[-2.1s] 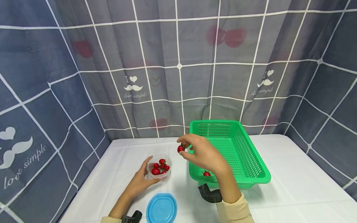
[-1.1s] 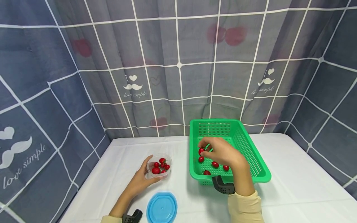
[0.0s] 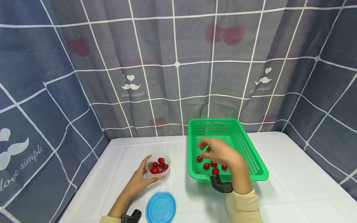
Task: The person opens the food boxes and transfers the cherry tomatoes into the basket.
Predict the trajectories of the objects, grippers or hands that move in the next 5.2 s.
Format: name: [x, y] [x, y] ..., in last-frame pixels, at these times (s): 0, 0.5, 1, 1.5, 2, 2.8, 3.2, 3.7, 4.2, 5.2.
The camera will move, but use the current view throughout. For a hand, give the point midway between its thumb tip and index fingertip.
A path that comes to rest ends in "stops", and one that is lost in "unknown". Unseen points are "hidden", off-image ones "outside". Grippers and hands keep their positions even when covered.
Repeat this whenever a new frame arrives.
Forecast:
large red cherry tomato: [155, 170] [155, 170] [155, 170] [155, 170] [155, 170] [153, 170] [153, 170] [153, 170] [153, 169] [155, 154]
right hand: [198, 154] [191, 154] [174, 154] [160, 165] [155, 168] [153, 172] [152, 174] [152, 172] [152, 171] [152, 156]

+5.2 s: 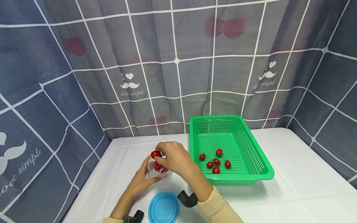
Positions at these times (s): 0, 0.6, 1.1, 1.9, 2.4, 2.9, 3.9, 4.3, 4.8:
large red cherry tomato: [156, 155] [164, 147] [174, 140] [193, 131] [202, 130] [209, 130] [205, 167] stops
right hand: [153, 157] [161, 150] [171, 143] [191, 135] [201, 133] [209, 133] [206, 134] [196, 136] [187, 139]

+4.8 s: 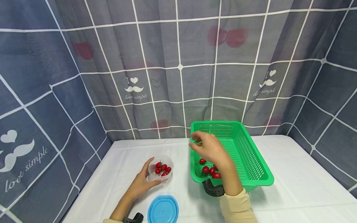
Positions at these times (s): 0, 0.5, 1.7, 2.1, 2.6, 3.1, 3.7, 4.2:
right hand: [188, 142] [180, 147] [161, 164] [158, 167] [158, 172] [154, 171] stops

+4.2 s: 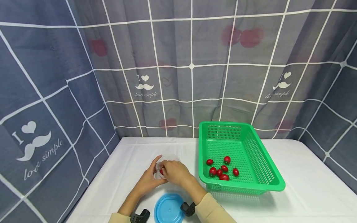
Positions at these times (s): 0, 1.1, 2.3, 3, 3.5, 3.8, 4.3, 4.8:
red cherry tomato: hidden [164, 167] [168, 154] [172, 149] [178, 143] [185, 140] [200, 134] [216, 132]
right hand: [160, 170] [161, 169] [165, 156] [169, 151] [176, 146] [182, 142] [198, 136] [214, 134]

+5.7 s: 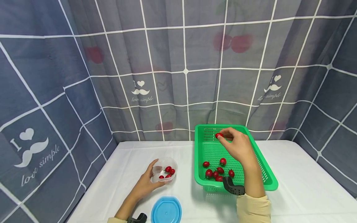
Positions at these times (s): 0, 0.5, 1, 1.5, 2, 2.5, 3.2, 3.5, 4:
red cherry tomato: [219, 136] [210, 168] stops
red cherry tomato: [168, 169] [168, 169] [168, 169] [168, 169] [168, 169] hidden hidden hidden [159, 173]
right hand: [219, 136] [217, 137] [205, 141] [190, 147] [175, 156] [165, 168] [163, 181] [163, 181] [158, 176]

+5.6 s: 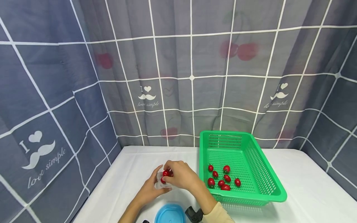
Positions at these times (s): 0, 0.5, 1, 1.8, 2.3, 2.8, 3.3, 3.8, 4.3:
red cherry tomato: [166, 173] [172, 166] [179, 161] [191, 155] [198, 153] [206, 151] [211, 148] [218, 147] [221, 147]
right hand: [162, 177] [168, 170] [174, 165] [186, 159] [193, 156] [201, 154] [207, 152] [215, 150] [217, 149]

